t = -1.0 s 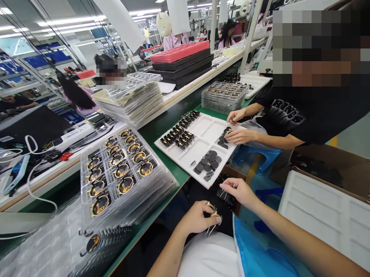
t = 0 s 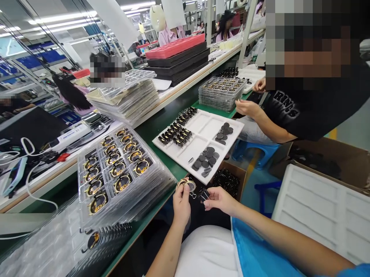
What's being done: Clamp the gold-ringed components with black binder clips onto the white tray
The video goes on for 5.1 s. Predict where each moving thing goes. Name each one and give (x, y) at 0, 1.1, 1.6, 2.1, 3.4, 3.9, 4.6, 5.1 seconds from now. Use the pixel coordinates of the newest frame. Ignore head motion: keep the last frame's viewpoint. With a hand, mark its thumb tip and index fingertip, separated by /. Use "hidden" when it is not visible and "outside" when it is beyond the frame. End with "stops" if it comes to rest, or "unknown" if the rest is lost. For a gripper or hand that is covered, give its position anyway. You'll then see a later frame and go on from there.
beige compartment tray: hidden hidden hidden hidden (121, 88) (124, 85) (113, 160) (115, 173)
gold-ringed watch case: (190, 185) (201, 156) (208, 148) (197, 133) (206, 162) (204, 169) (206, 160) (182, 160)
gold-ringed watch case: (182, 185) (196, 156) (189, 153) (187, 169) hidden hidden hidden hidden
left hand: (190, 185)/(194, 184) (197, 147)/(201, 155) (193, 155)/(190, 148) (182, 159)/(190, 157) (110, 96)/(104, 95) (109, 96)/(112, 92) (78, 220)/(81, 210) (101, 228)/(102, 216)
right hand: (203, 206)/(203, 201) (198, 158)/(199, 157) (202, 148)/(205, 146) (194, 129)/(196, 132) (202, 158)/(202, 160) (201, 165)/(200, 167) (203, 156)/(202, 158) (176, 156)/(177, 155)

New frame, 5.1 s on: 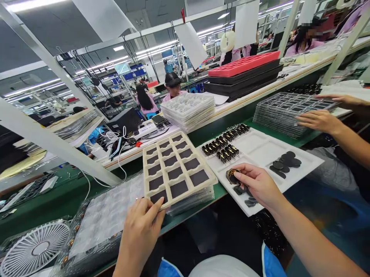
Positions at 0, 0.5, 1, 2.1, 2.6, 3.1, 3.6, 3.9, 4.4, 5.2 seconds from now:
beige compartment tray: (175, 167) (175, 158) (177, 159) (173, 161) stops
gold-ringed watch case: (234, 176) (235, 170) (211, 157) (196, 168) stops
gold-ringed watch case: hidden hidden hidden (228, 152) (223, 207) (225, 227) (233, 238) (241, 248) (242, 222) (247, 211)
gold-ringed watch case: hidden hidden hidden (224, 153) (218, 202) (217, 223) (224, 233) (232, 240) (233, 217) (238, 205)
left hand: (162, 205)/(163, 196) (173, 184)/(167, 163) (183, 181)/(180, 162) (227, 250)/(228, 237) (213, 201)/(214, 193) (224, 223)/(224, 225) (236, 244)/(233, 252) (249, 259)/(245, 260) (250, 229)/(252, 234) (245, 208)/(252, 209)
right hand: (233, 172)/(230, 169) (233, 167)/(230, 163) (207, 157)/(207, 155) (229, 149)/(230, 148) (227, 199)/(232, 208) (226, 227)/(229, 237) (236, 226)/(236, 228) (240, 228)/(241, 231) (262, 235)/(263, 223) (248, 231)/(253, 241)

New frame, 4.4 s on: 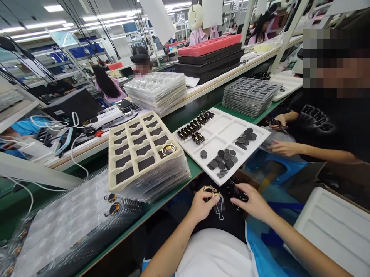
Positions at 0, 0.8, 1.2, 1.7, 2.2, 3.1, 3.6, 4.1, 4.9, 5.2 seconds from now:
gold-ringed watch case: (214, 193) (218, 182) (225, 167) (221, 148) (231, 140) (161, 140) stops
gold-ringed watch case: (207, 191) (210, 180) (217, 166) (207, 151) (204, 150) (148, 160) stops
gold-ringed watch case: hidden hidden hidden hidden hidden (199, 137) (197, 134) (202, 190) (206, 190) (204, 194)
gold-ringed watch case: hidden hidden hidden hidden hidden (196, 138) (194, 135) (198, 188) (198, 191) (196, 192)
left hand: (220, 197)/(222, 201) (215, 180)/(221, 180) (225, 164)/(227, 169) (215, 152)/(211, 148) (212, 148)/(211, 149) (143, 164)/(138, 151) (191, 200)/(192, 197) (197, 186)/(195, 179) (199, 193)/(201, 193) (207, 198)/(207, 201)
right hand: (229, 199)/(230, 189) (219, 199)/(223, 205) (234, 178)/(235, 170) (219, 151)/(222, 148) (231, 133)/(230, 139) (186, 117)/(185, 119) (194, 137)/(197, 139) (199, 190)/(200, 198) (206, 193)/(210, 202) (208, 191)/(207, 190)

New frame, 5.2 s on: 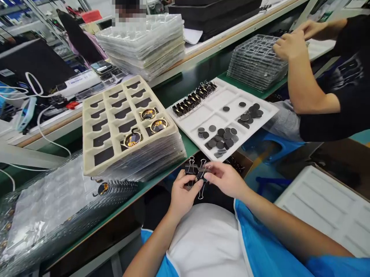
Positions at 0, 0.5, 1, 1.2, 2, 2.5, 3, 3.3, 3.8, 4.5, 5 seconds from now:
gold-ringed watch case: (199, 175) (205, 184) (212, 184) (216, 185) (206, 170) (195, 166) (202, 171) (201, 171) (212, 169) (220, 120) (231, 104)
gold-ringed watch case: (191, 173) (196, 181) (202, 179) (206, 179) (194, 166) (184, 166) (192, 168) (189, 169) (201, 166) (204, 123) (208, 119)
black binder clip: (202, 170) (211, 163) hidden hidden hidden hidden hidden hidden hidden hidden hidden
black binder clip: hidden (202, 197) (207, 196) (211, 197) (207, 184) (208, 183) hidden hidden hidden hidden hidden
black binder clip: hidden hidden hidden hidden hidden (196, 180) (203, 183) (217, 180) hidden hidden hidden
left hand: (202, 180)/(201, 182) (203, 184)/(204, 189) (212, 183)/(210, 189) (216, 184)/(213, 190) (205, 170)/(208, 172) (195, 167)/(198, 172) (200, 168)/(205, 169) (198, 170)/(201, 170) (211, 168)/(215, 169) (214, 122)/(209, 119) (213, 119)/(208, 112)
right hand: (204, 173)/(202, 171) (213, 159)/(209, 157) (202, 163)/(206, 170) (204, 159)/(208, 170) (206, 199)/(205, 185) (204, 196)/(205, 185) (198, 187)/(205, 194) (217, 187)/(226, 193) (221, 178)/(226, 168) (216, 126)/(216, 119) (226, 104)/(230, 101)

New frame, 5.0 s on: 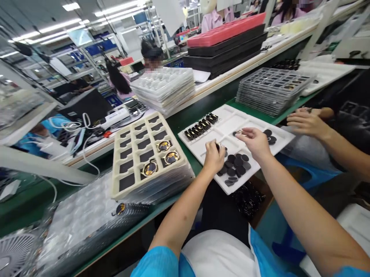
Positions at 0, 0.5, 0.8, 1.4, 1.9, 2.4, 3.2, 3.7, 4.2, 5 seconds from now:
gold-ringed watch case: (239, 134) (154, 143) (145, 157) stops
gold-ringed watch case: (217, 147) (118, 164) (125, 167) stops
gold-ringed watch case: hidden hidden hidden (192, 133) (211, 150) (205, 198) (210, 217) (212, 220) (206, 216) (195, 208)
gold-ringed watch case: hidden hidden hidden (188, 134) (206, 153) (197, 200) (204, 215) (206, 216) (199, 212) (185, 206)
left hand: (222, 147)/(217, 140) (123, 155)/(123, 155) (127, 160)/(126, 160) unknown
right hand: (234, 134)/(238, 131) (155, 141)/(152, 139) (152, 138)/(153, 138) (185, 137)/(187, 135) (207, 147)/(210, 156) (205, 204)/(206, 210) (207, 209)/(208, 206) (213, 200)/(211, 198) (229, 198)/(235, 207) (207, 231)/(205, 220)

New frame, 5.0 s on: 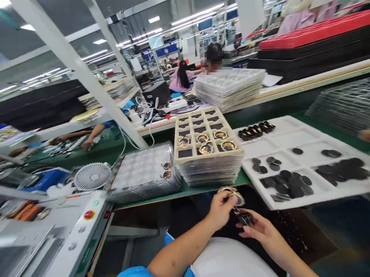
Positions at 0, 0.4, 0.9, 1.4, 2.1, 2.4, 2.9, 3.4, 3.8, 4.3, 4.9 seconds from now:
gold-ringed watch case: (236, 199) (248, 203) (272, 191) (293, 160) (305, 141) (227, 116) (220, 122) stops
gold-ringed watch case: (226, 192) (238, 199) (262, 187) (264, 158) (271, 167) (185, 143) (187, 149) stops
gold-ringed watch cases clamped with binder clips: hidden hidden hidden hidden hidden (266, 126) (253, 128) (251, 126) (259, 183) (250, 192) (258, 211)
left hand: (240, 197)/(244, 200) (248, 200)/(253, 204) (273, 187)/(272, 197) (275, 161)/(268, 155) (276, 163)/(275, 158) (193, 139)/(188, 139) (183, 172)/(184, 171) (207, 196)/(210, 197) (253, 182)/(249, 173) (244, 186)/(245, 186) (267, 222)/(254, 223)
right hand: (245, 223)/(241, 216) (249, 224)/(261, 237) (290, 211)/(297, 208) (283, 161)/(294, 164) (307, 134)/(301, 140) (227, 115)/(224, 115) (245, 119)/(248, 121) (247, 128)/(249, 131) (266, 177)/(265, 184) (261, 192)/(255, 198) (266, 201)/(264, 199)

